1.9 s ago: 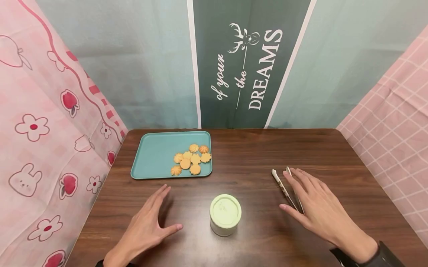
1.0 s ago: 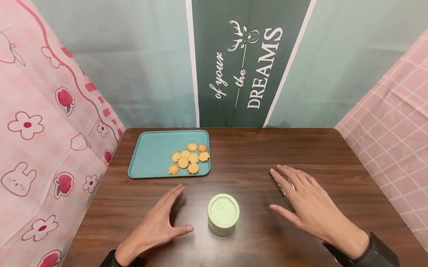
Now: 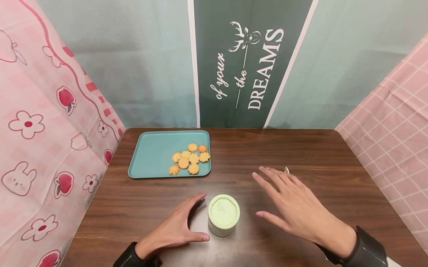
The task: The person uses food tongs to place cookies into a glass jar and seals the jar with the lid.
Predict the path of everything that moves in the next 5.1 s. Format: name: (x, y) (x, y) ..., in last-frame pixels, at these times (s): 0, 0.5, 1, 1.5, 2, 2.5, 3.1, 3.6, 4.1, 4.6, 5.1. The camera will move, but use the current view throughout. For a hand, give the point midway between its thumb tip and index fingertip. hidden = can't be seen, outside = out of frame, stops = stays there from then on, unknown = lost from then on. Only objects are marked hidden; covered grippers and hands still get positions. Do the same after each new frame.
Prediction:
left hand: (211, 217) (217, 218) (223, 219) (226, 219) (228, 219) (230, 220) stops
right hand: (261, 195) (255, 198) (249, 201) (245, 201) (242, 204) (234, 209) (227, 214) (222, 216) (219, 219) (218, 221) (219, 223)

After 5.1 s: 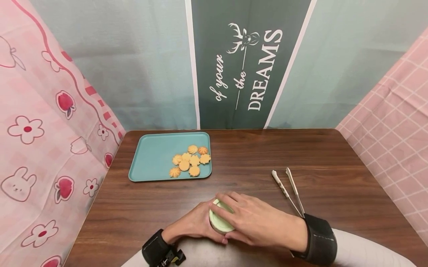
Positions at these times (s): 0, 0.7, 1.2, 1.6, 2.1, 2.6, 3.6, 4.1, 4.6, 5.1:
right hand: (221, 225) (222, 227) (222, 226) (222, 225) (225, 226) (225, 228) (220, 227) (226, 230) (231, 230) (212, 222)

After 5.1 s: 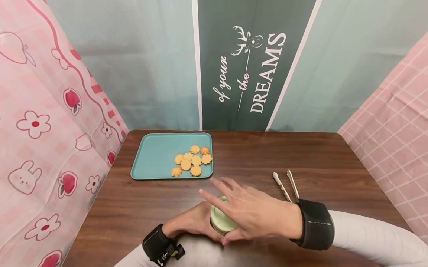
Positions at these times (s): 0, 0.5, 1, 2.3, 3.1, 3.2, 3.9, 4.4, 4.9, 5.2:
light green jar lid: (225, 214) (226, 214) (225, 214) (225, 214) (230, 202) (232, 197) (243, 178) (245, 175) (245, 182) (245, 183)
right hand: (214, 220) (217, 224) (221, 227) (229, 228) (232, 214) (233, 210) (244, 188) (245, 184) (246, 189) (246, 190)

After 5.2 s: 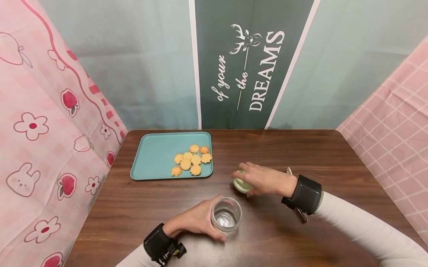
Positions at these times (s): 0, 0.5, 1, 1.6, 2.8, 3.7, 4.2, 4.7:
right hand: (246, 189) (247, 190) (246, 192) (246, 192) (245, 191) (257, 173) (268, 172) (279, 176)

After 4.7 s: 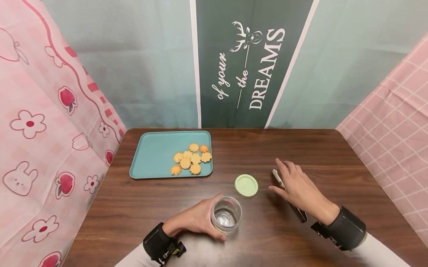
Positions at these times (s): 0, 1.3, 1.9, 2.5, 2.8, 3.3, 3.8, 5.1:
white food tongs: (290, 193) (290, 193) (290, 193) (290, 185) (291, 185) (291, 185) (297, 175) (283, 158)
right hand: (279, 175) (297, 187) (298, 190) (298, 193) (299, 197) (302, 195) (306, 185) (293, 162)

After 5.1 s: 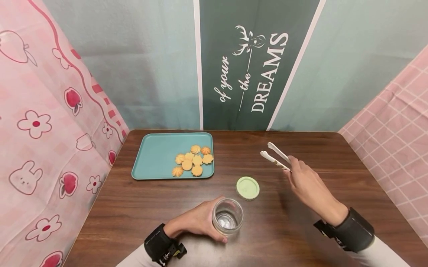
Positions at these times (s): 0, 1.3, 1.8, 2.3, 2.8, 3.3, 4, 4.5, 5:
white food tongs: (284, 162) (272, 160) (266, 161) (257, 164) (250, 165) (244, 166) (237, 168) (233, 169) (229, 169)
right hand: (294, 165) (279, 163) (275, 164) (265, 165) (258, 167) (250, 168) (242, 170) (238, 170) (234, 170)

